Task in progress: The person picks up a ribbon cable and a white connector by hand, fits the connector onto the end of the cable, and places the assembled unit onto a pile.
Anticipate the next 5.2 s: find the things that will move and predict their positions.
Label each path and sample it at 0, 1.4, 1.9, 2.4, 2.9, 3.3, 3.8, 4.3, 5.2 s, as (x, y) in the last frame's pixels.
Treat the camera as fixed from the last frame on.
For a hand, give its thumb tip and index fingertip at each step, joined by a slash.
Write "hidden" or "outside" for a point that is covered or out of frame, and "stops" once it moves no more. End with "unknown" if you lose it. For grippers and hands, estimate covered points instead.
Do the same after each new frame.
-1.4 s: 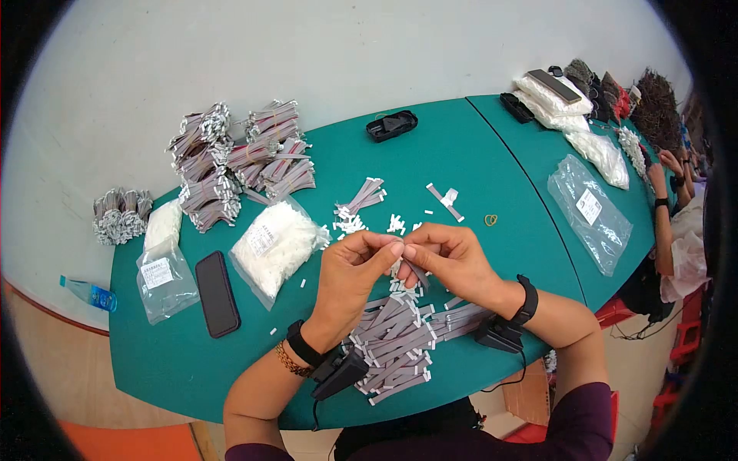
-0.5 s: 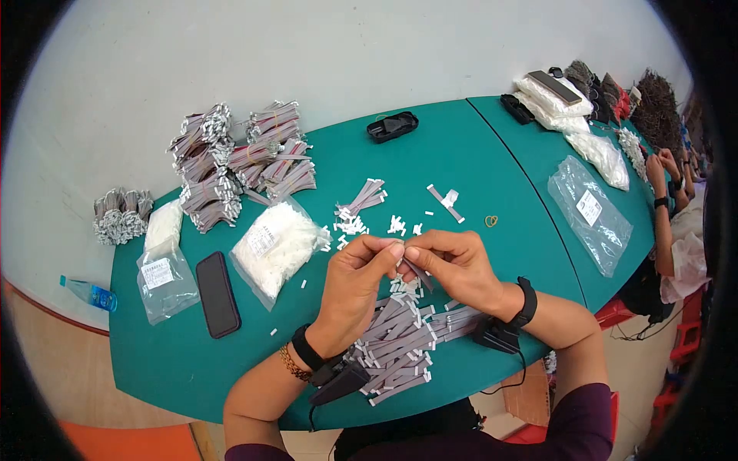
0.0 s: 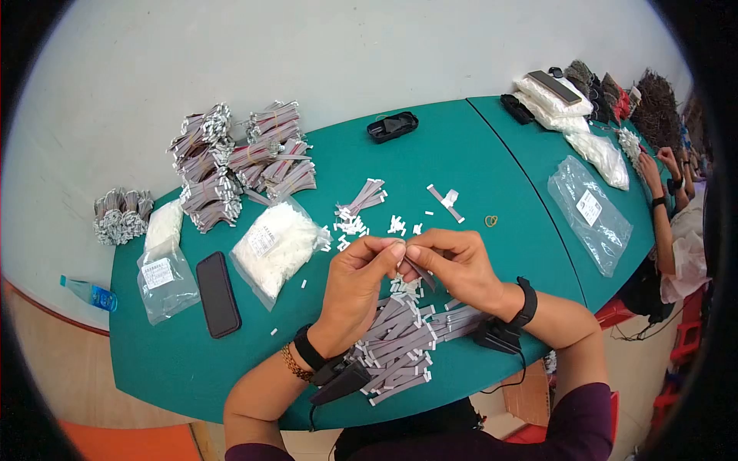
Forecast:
grey ribbon cable: (420, 271) (408, 248) (408, 248) (406, 244) (407, 243) (407, 244) (406, 247) stops
small white connector: hidden hidden hidden (382, 229) (387, 233) (390, 238) (397, 247) (395, 247) (400, 251)
left hand: (399, 248)/(400, 247) (400, 246)/(405, 249) (399, 247)/(403, 247) (382, 232)/(388, 219) (384, 240)/(392, 225) (385, 242)/(392, 233) (388, 244)/(396, 240) (386, 245)/(399, 239) (391, 248)/(403, 241)

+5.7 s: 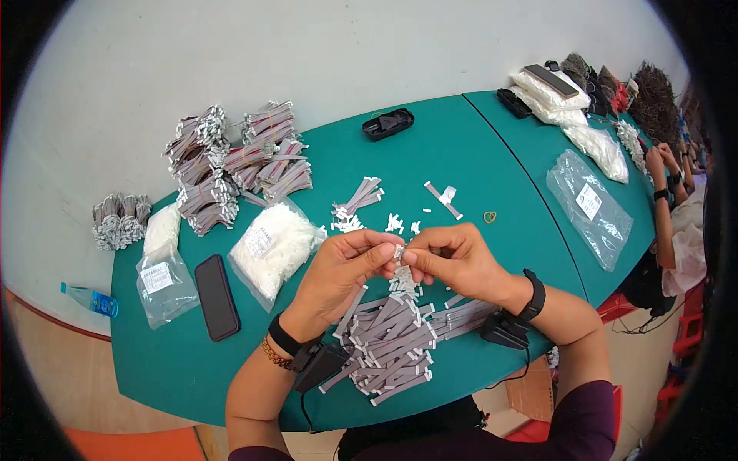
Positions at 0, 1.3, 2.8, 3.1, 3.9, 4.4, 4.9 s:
grey ribbon cable: (404, 252) (406, 254) (404, 263) (404, 265) (398, 252) (428, 232) (407, 236)
left hand: (388, 249)/(400, 241) (391, 253)/(401, 244) (401, 252)/(390, 277) (403, 254)/(391, 279) (391, 250)/(386, 257) (412, 265)/(407, 263) (398, 246)/(401, 233)
right hand: (410, 256)/(406, 266) (410, 258)/(411, 271) (408, 264)/(416, 281) (407, 269)/(415, 285) (409, 253)/(416, 265) (433, 217)/(421, 222) (411, 243)/(407, 263)

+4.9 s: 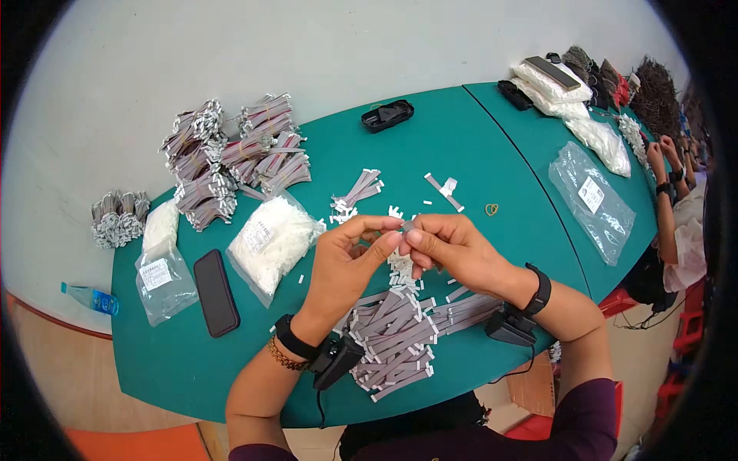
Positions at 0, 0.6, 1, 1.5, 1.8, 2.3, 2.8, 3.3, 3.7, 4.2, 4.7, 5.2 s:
small white connector: hidden hidden hidden hidden hidden hidden hidden hidden (370, 235) (369, 236) (377, 230) (401, 234)
left hand: (398, 238)/(400, 225) (397, 241)/(396, 231) (392, 238)/(397, 233) (396, 243)/(400, 235) (397, 241)/(401, 236) (398, 244)/(399, 234) (398, 240)/(402, 238) (396, 242)/(396, 240) (365, 233)/(365, 227) (367, 240)/(366, 233) (373, 236)/(374, 231) (398, 241)/(399, 232)
right hand: (410, 235)/(407, 257) (409, 243)/(401, 260) (410, 239)/(397, 253) (407, 247)/(395, 265) (407, 249)/(395, 267) (407, 250)/(396, 266) (406, 247)/(403, 261) (408, 246)/(408, 261) (410, 240)/(408, 251) (407, 244)/(405, 255) (409, 238)/(407, 250) (414, 235)/(408, 243)

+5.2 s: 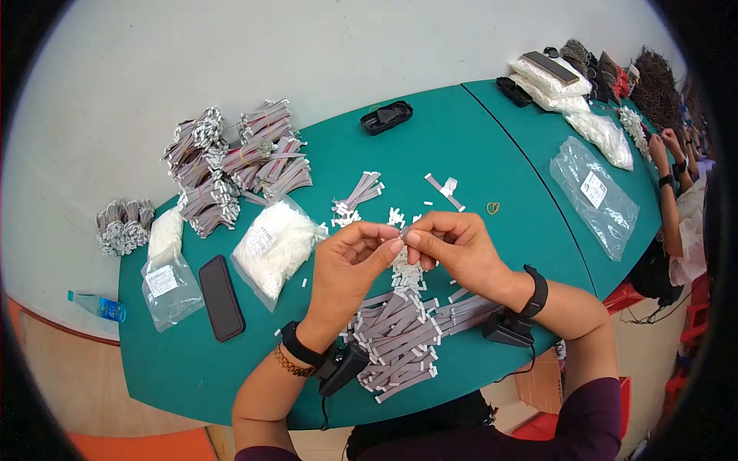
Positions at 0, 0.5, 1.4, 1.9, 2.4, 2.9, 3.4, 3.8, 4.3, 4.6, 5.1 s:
grey ribbon cable: (405, 234) (404, 239) (406, 241) (404, 240) (404, 240) (403, 246) (402, 251) (402, 251) (402, 252) stops
small white connector: (399, 236) hidden hidden (388, 235) (385, 238) (391, 243) (395, 248) (396, 249) (398, 250) (399, 253) (402, 255)
left hand: (397, 243)/(397, 235) (394, 246)/(394, 238) (400, 248)/(401, 239) (390, 240)/(396, 233) (379, 237)/(389, 227) (381, 242)/(395, 231) (386, 247)/(399, 235) (386, 249)/(399, 237) (388, 251)/(400, 239) (392, 253)/(402, 241) (397, 257)/(403, 246)
right hand: (412, 237)/(406, 245) (411, 245)/(402, 249) (413, 249)/(406, 251) (415, 245)/(409, 251) (414, 244)/(406, 250) (411, 254)/(406, 261) (408, 259)/(407, 266) (409, 258)/(406, 264) (409, 257)/(407, 266) (408, 257)/(408, 270) (409, 260)/(414, 275)

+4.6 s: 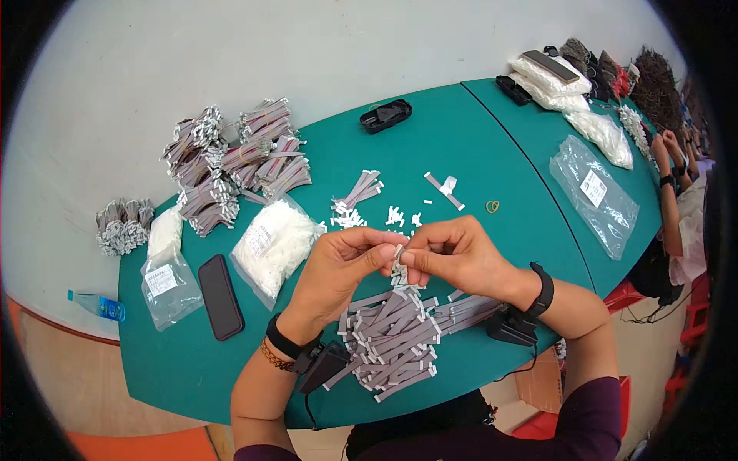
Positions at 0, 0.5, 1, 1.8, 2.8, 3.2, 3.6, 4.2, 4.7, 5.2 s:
grey ribbon cable: (402, 252) (404, 255) (404, 252) (399, 260) (391, 250) (391, 249) (368, 278) (352, 317) (341, 312) (351, 318)
small white connector: (398, 251) (401, 253) hidden hidden hidden (379, 246) (356, 277) (338, 303) (325, 321) (325, 321)
left hand: (391, 252)/(401, 239) (396, 255)/(402, 244) (396, 254)/(404, 242) (395, 248)/(384, 264) (379, 233)/(373, 258) (379, 233)/(374, 255) (320, 199)/(335, 225) (300, 209)/(311, 231) (272, 227)/(288, 246) (316, 222)/(322, 243)
right hand: (407, 256)/(408, 269) (408, 259)/(413, 273) (408, 255)/(413, 272) (403, 262)/(413, 276) (401, 254)/(413, 277) (404, 252)/(414, 275) (386, 283)/(388, 287) (359, 305)/(343, 300) (373, 306)/(368, 299) (365, 379)/(349, 373)

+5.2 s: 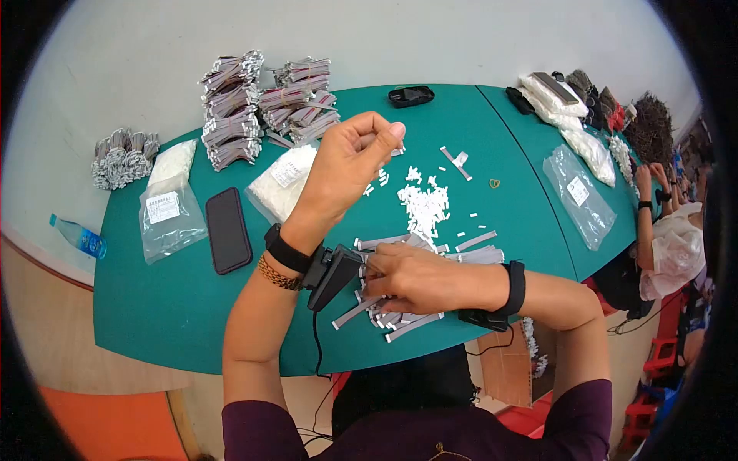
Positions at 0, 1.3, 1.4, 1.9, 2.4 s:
grey ribbon cable: (476, 240) (472, 241) (472, 241) (462, 201) (440, 168)
small white connector: hidden hidden hidden (409, 202) (420, 172)
left hand: (403, 127)/(396, 149) (402, 208)/(401, 200) (401, 206)/(400, 198) (402, 204)/(399, 199) (422, 178)/(417, 166)
right hand: (387, 308)/(374, 299) (481, 240)/(485, 235) (482, 239)/(488, 234) (473, 208)/(477, 205) (448, 175)/(438, 172)

